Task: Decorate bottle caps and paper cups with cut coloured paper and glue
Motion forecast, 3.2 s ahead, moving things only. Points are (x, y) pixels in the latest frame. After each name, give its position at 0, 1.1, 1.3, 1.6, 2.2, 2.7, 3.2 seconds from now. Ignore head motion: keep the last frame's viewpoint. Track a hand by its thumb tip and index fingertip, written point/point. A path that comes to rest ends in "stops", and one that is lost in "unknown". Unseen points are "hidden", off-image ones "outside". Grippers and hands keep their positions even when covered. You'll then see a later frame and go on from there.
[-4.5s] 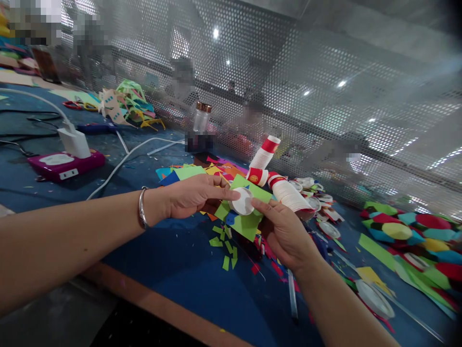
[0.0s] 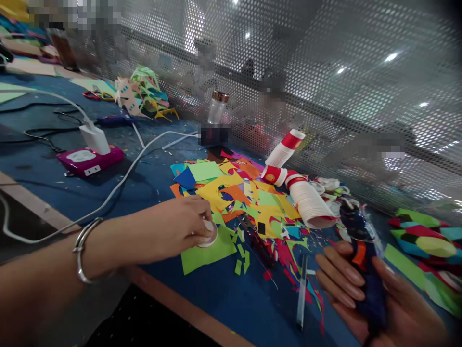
dark blue hot glue gun: (363, 260) (271, 257) (268, 258) (265, 259) (267, 260) (266, 261) (268, 264)
left hand: (209, 239)/(210, 245) (204, 243)/(211, 227) stops
right hand: (368, 257)/(351, 256) (253, 264)/(250, 273) (251, 263)/(245, 266) (255, 265)/(248, 257) (256, 282)/(252, 265) (255, 277)/(247, 265) (262, 286)/(246, 280)

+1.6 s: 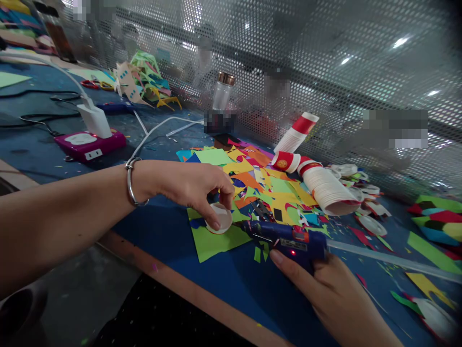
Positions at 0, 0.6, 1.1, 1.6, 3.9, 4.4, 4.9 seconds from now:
dark blue hot glue gun: (292, 244) (293, 245) (292, 247) (293, 251) (266, 268) (281, 267) (294, 267)
right hand: (280, 251)/(269, 244) (282, 270)/(275, 252) (281, 264)/(269, 252) (288, 274)/(267, 269) (264, 283)/(247, 286) unknown

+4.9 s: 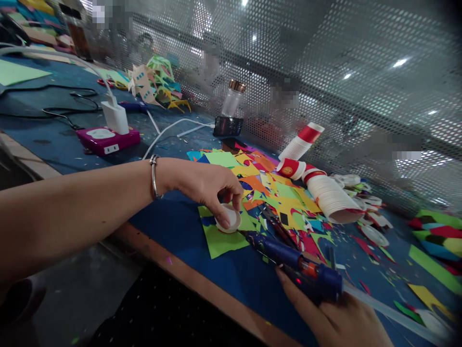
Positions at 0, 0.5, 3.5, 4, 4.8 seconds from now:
green paper square with white round cap: (228, 222) (228, 221) (214, 206) (196, 240) (225, 251)
dark blue hot glue gun: (302, 269) (296, 252) (357, 262) (342, 263) (316, 264)
left hand: (229, 228)/(235, 215) (230, 230)/(235, 214) (200, 189)/(205, 182) (206, 211)/(229, 209) (231, 265)/(222, 239)
right hand: (314, 300)/(271, 277) (302, 274)/(278, 264) (325, 273)/(316, 268) unknown

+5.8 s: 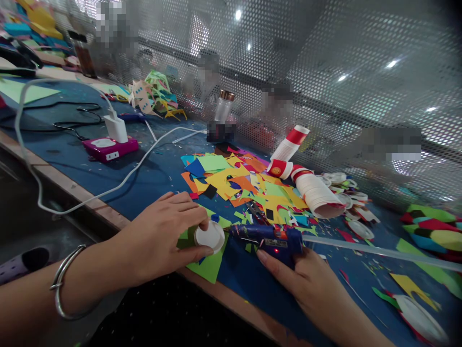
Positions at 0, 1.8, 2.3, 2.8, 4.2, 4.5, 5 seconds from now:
dark blue hot glue gun: (274, 241) hidden hidden hidden (323, 250) (379, 257) (365, 240)
left hand: (211, 249)/(206, 233) (209, 249)/(209, 234) (210, 249)/(209, 234) (210, 249)/(210, 233) (208, 239)/(212, 218) (203, 217)/(201, 204) (206, 216)/(203, 211)

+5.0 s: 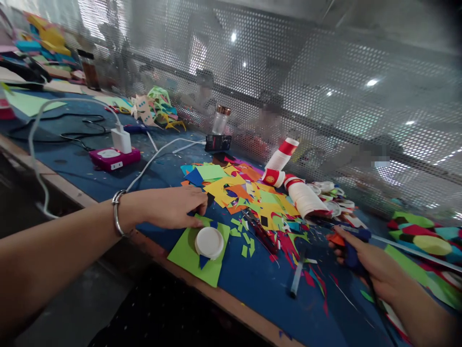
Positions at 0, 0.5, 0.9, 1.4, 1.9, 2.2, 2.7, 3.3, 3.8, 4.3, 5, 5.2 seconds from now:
green paper square with white round cap: (207, 244) (211, 240) (246, 230) (261, 216) (246, 177) (247, 180) (246, 181) (253, 192) (260, 205) stops
dark blue hot glue gun: (348, 243) (337, 247) (336, 242) (334, 232) stops
small dark red scissors: (263, 236) (263, 236) (262, 233) (260, 230) (259, 227) (265, 228) (280, 219) (284, 210) (285, 215) stops
left hand: (205, 222)/(202, 217) (208, 210)/(206, 210) (249, 201)/(246, 198) (262, 223)/(257, 206) (242, 175)/(243, 175) (242, 177)/(245, 177) (246, 182)/(247, 175) (254, 198)/(253, 192) (260, 213)/(259, 208) (259, 213)/(260, 208) (260, 215)/(254, 211) (260, 214)/(256, 208)
right hand: (331, 230)/(331, 238) (337, 236)/(356, 267) (280, 220)/(275, 225) (276, 207)/(276, 222) (261, 229)/(262, 231) (265, 233)/(263, 234) (281, 221)/(283, 229) (287, 208)/(284, 218) (287, 210)/(281, 220) stops

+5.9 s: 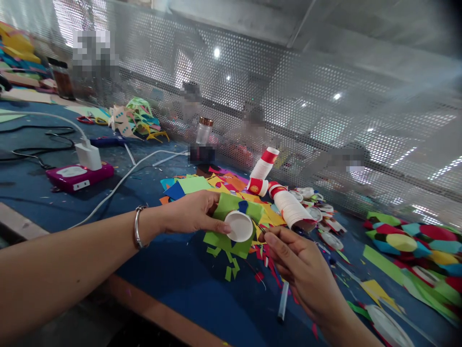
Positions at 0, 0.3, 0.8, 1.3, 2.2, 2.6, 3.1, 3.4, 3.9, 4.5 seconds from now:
green paper square with white round cap: (237, 226) (236, 222) (236, 223) (239, 231) (242, 239) (242, 240) (241, 240) (240, 239) (242, 241) (243, 229)
small dark red scissors: (263, 232) (265, 231) (267, 226) (277, 222) (274, 230) (278, 228) (275, 229) (277, 228) (274, 231) (284, 223)
left hand: (239, 235)/(229, 224) (236, 225)/(231, 215) (236, 225)/(220, 215) (238, 229)/(226, 225) (246, 242)/(232, 235) (247, 243)/(232, 235) (245, 241)/(230, 235) (245, 241)/(231, 236) (246, 245)/(239, 238) (243, 232)/(232, 228)
right hand: (265, 231)/(262, 244) (268, 229)/(264, 244) (272, 226)/(266, 240) (278, 224)/(273, 222) (264, 233)/(263, 236) (266, 231)/(266, 231) (264, 234)/(265, 234) (265, 233)/(267, 233) (263, 236)/(265, 239) (275, 231)/(270, 230)

